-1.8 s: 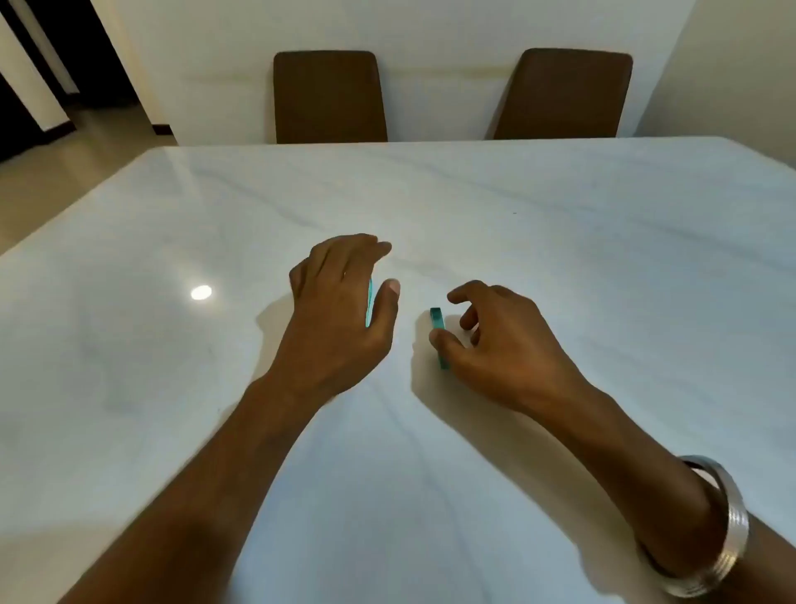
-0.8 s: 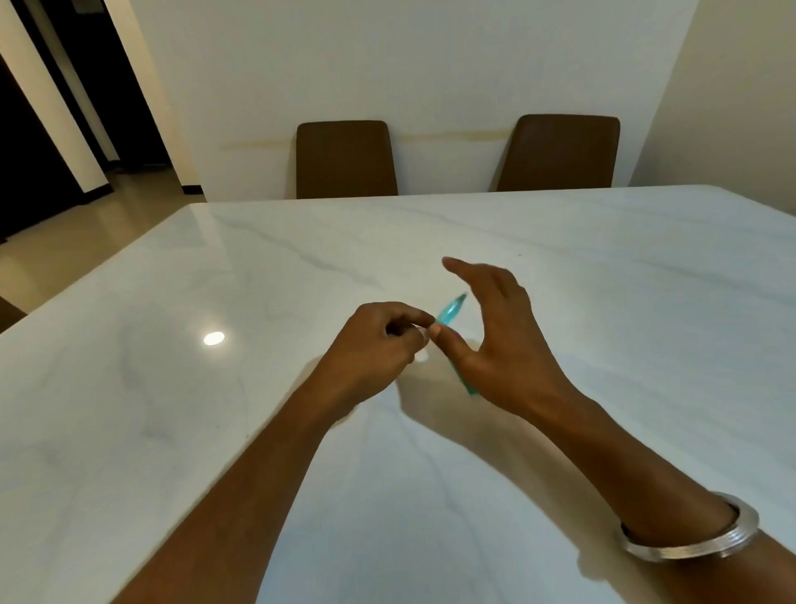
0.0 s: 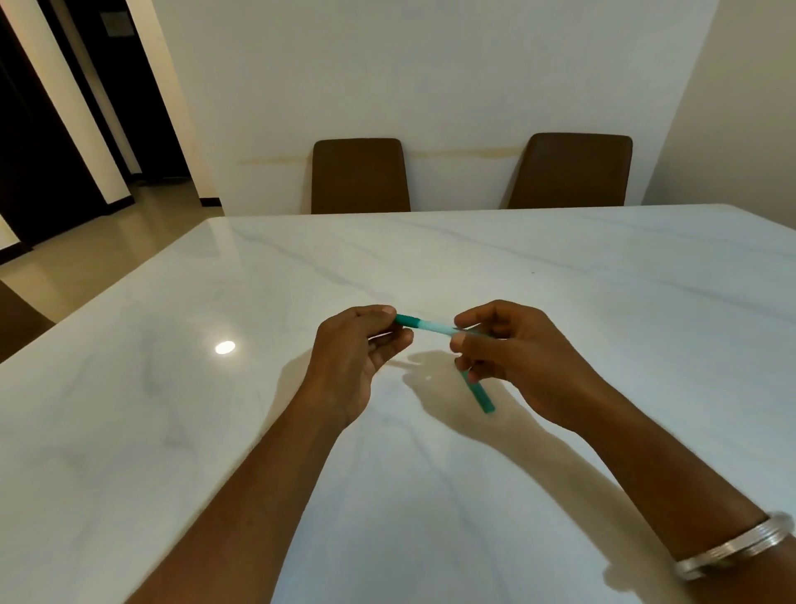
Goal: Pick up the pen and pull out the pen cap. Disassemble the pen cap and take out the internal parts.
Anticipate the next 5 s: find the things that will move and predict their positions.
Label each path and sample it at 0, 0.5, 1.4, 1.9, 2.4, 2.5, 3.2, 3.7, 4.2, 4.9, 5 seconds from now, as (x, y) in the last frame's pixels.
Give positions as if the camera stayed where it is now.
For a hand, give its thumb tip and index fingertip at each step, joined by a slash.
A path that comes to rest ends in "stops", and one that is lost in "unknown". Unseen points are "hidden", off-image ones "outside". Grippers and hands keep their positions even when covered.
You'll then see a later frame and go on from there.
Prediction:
teal mechanical pencil: (438, 328) (482, 349) (469, 391) (471, 393) (469, 395) (469, 397) (464, 395) (458, 390) (433, 382) (464, 414) (464, 414)
translucent teal lead case: (478, 390) (478, 390) hidden hidden hidden hidden hidden hidden hidden (467, 371) (471, 373)
small translucent pencil end cap: hidden (470, 286) hidden hidden hidden hidden (403, 381) stops
small gray eraser plug: hidden hidden (425, 342) (428, 342) (426, 344) (426, 345) (420, 342) (409, 337) (406, 371) (401, 416) (401, 416)
left hand: (392, 311)/(399, 309) (444, 337)/(448, 346) (408, 355)/(410, 356) (408, 374)/(421, 371) (405, 367)/(417, 364) (404, 370)/(420, 369) (407, 326)/(413, 323) (392, 321)/(404, 331) (425, 404)/(393, 418) (424, 357)/(400, 385) (424, 335)/(409, 358)
right hand: (455, 339)/(455, 325) (474, 317)/(455, 310) (445, 358)/(434, 349) (446, 356)/(436, 347) (443, 360)/(433, 349) (443, 361)/(433, 350) (438, 360)/(428, 349) (436, 358)/(430, 360) (440, 382)/(440, 368) (466, 375)/(476, 361) (469, 375)/(470, 361)

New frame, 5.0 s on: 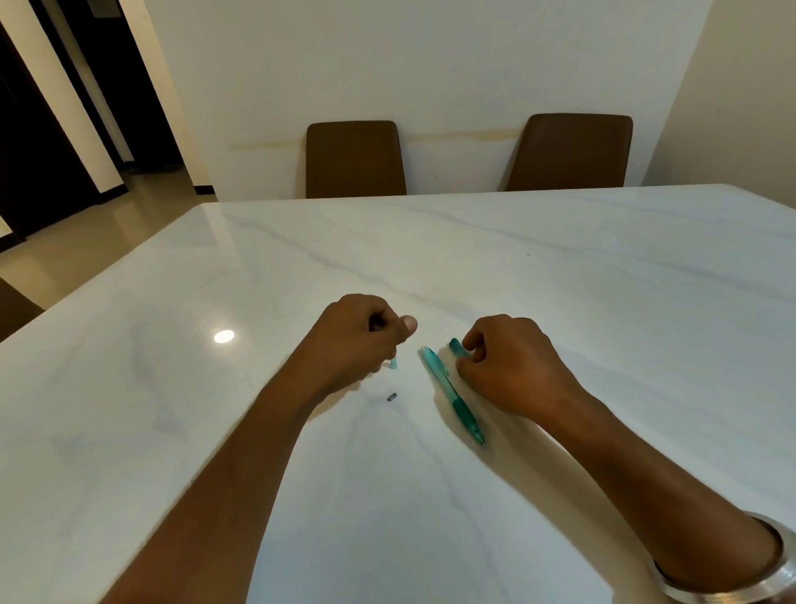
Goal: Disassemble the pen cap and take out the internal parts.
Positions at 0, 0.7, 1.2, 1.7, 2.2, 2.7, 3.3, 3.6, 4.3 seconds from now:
translucent teal lead case: (463, 354) (451, 328) (482, 312) (488, 320) (483, 300) (498, 299) (486, 309) (481, 312) (470, 338)
dark green square case cap: (455, 345) hidden hidden (476, 378) stops
left hand: (415, 316)/(400, 339) (421, 302)/(427, 305) (484, 365)/(485, 355) (443, 318)/(443, 303) (446, 328)/(448, 313) (424, 309)/(425, 301) (424, 306)/(425, 299) (422, 303)/(423, 297) (437, 306)/(431, 292)
right hand: (461, 356)/(462, 342) (458, 327)/(454, 326) (490, 313)/(485, 308) (463, 313)/(470, 300) (463, 298)/(483, 277) (490, 290)/(505, 279) (474, 302)/(488, 290) (468, 307)/(480, 296) (452, 313)/(446, 312)

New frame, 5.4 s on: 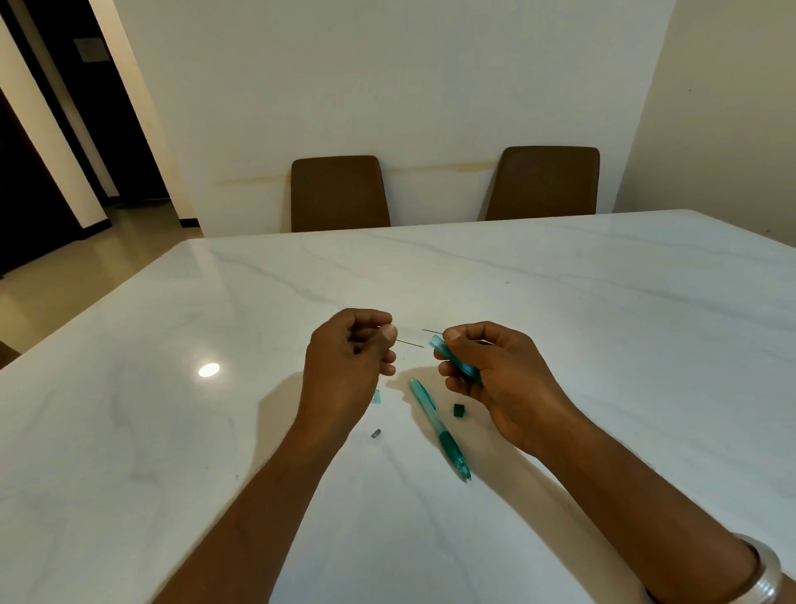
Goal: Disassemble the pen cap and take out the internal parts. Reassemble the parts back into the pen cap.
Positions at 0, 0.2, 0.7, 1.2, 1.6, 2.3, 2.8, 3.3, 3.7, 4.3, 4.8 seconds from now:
teal mechanical pencil: (439, 428) (439, 428) (439, 428) (439, 428) (439, 428) (439, 428) (439, 428) (439, 428) (424, 401) (461, 371) (459, 372)
translucent teal lead case: (455, 357) (456, 351) (425, 335) (407, 329) (413, 334) (424, 336) (490, 406) (493, 413) (496, 419) (501, 430) (501, 430)
thin pencil lead: (409, 344) (431, 366) (419, 360) (406, 354) (412, 357) (423, 361) (422, 363) (412, 359) (388, 348) (402, 337) (402, 339)
left hand: (389, 327)/(388, 319) (416, 345)/(419, 331) (420, 338)/(427, 331) (403, 337)/(397, 324) (404, 352)/(400, 332) (420, 341)/(418, 327) (412, 337)/(406, 321) (396, 334)/(389, 321) (364, 328)/(359, 319) (379, 322)/(376, 310) (382, 322)/(377, 310)
right hand: (449, 333)/(441, 336) (452, 326)/(444, 328) (438, 331)/(432, 331) (442, 322)/(444, 319) (435, 337)/(437, 330) (429, 344)/(422, 322) (482, 367)/(471, 364) (444, 381)/(444, 364) (422, 401)/(419, 376) (455, 366)/(440, 364) (455, 367)/(438, 366)

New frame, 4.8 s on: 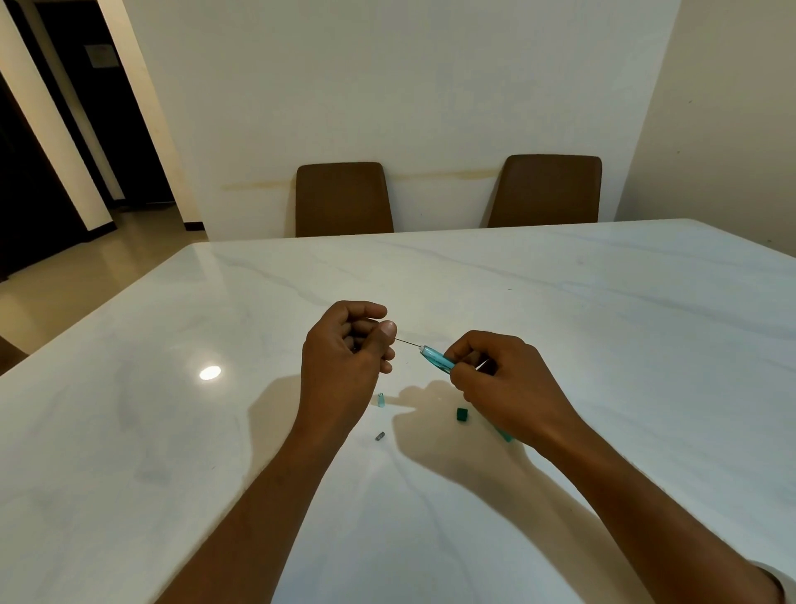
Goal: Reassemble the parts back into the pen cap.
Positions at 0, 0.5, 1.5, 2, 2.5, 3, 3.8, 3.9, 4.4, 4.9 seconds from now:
teal mechanical pencil: (463, 375) (460, 378) (465, 391) (465, 391) (465, 389) (452, 405) (451, 404) (452, 403) (442, 384) (447, 377)
small gray eraser plug: (379, 436) (379, 436) (379, 436) (379, 436) (379, 436) hidden hidden hidden (411, 349) (411, 352)
left hand: (387, 325)/(383, 313) (405, 332)/(399, 316) (404, 328)/(397, 318) (402, 326)/(397, 318) (396, 322)/(403, 318) (405, 420)/(381, 412) (397, 335)/(408, 334) (400, 334)/(407, 329) (403, 343)/(416, 337) (403, 344)/(416, 343)
right hand: (459, 371)/(442, 369) (438, 353)/(426, 347) (442, 356)/(418, 348) (439, 358)/(426, 353) (440, 354)/(430, 349) (432, 363)/(422, 356) (430, 364)/(417, 358) (429, 364)/(416, 357) (431, 364)/(422, 356) (433, 366)/(426, 356)

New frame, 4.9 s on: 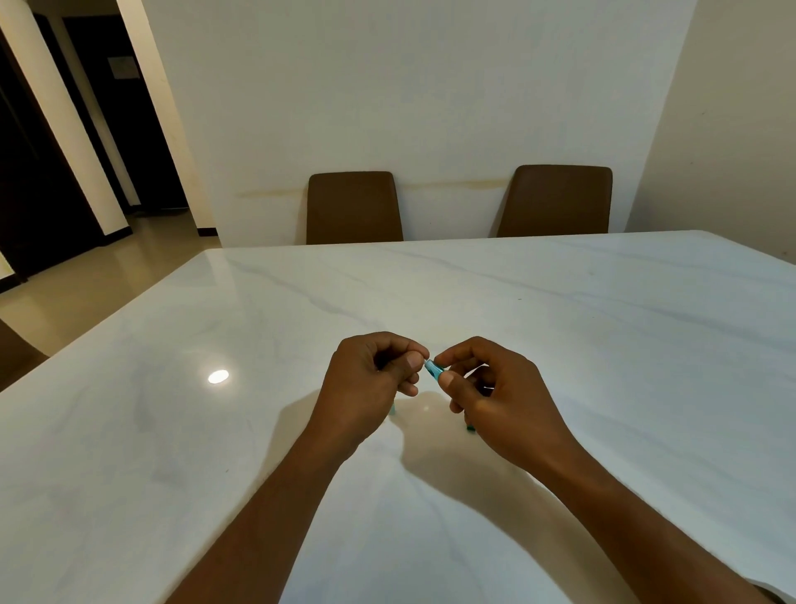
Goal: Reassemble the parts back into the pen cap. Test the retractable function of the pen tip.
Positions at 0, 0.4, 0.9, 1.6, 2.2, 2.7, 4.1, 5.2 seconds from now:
teal mechanical pencil: (458, 387) (453, 384) (463, 378) (462, 375) (458, 381) (460, 384) (458, 392) (380, 332)
small translucent pencil end cap: (392, 410) hidden hidden hidden hidden (424, 357) (418, 330) hidden
small gray eraser plug: (423, 361) (426, 363) (433, 352) (430, 342) (426, 350) hidden hidden hidden
left hand: (414, 354)/(427, 353) (416, 354)/(428, 347) (424, 351)/(429, 344) (411, 388)/(396, 374) (410, 353)/(419, 344) (417, 353)/(421, 341) (418, 338)/(433, 338) (349, 271)/(358, 308)
right hand: (443, 376)/(437, 366) (444, 377)/(436, 365) (447, 366)/(444, 358) (450, 361)/(443, 352) (445, 367)/(438, 360) (444, 372)/(436, 362) (445, 357)/(435, 355) (476, 350)/(460, 351)

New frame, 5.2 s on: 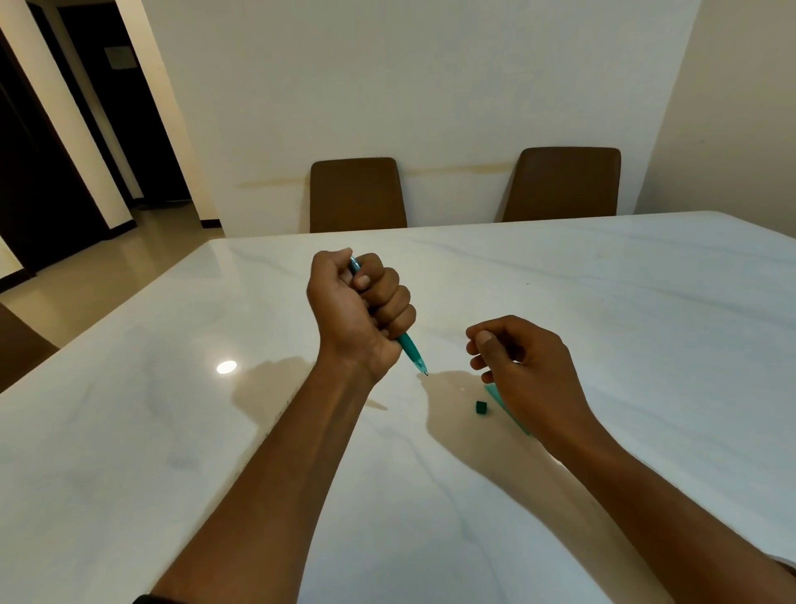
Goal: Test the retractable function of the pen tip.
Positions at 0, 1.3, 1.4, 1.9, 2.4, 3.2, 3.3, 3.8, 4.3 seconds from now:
teal mechanical pencil: (389, 315) (400, 322) (399, 323) (395, 320) (391, 318) (397, 317) (399, 316) (408, 320) (393, 321)
small translucent pencil end cap: hidden hidden hidden hidden hidden (361, 256) (363, 256) (381, 257) (359, 260)
left hand: (358, 254)/(367, 291) (379, 256)/(389, 292) (376, 257)/(386, 293) (369, 259)/(378, 290) (368, 254)/(377, 282) (362, 253)/(378, 278) (364, 252)/(381, 275) (376, 252)/(406, 280) (360, 256)/(376, 295)
right hand: (486, 332)/(470, 334) (483, 334)/(467, 335) (483, 334)/(467, 334) (482, 333)/(466, 334) (484, 334)/(465, 334) (455, 352)/(433, 359) (445, 361)/(423, 370) (441, 364)/(425, 378) (450, 356)/(430, 368)

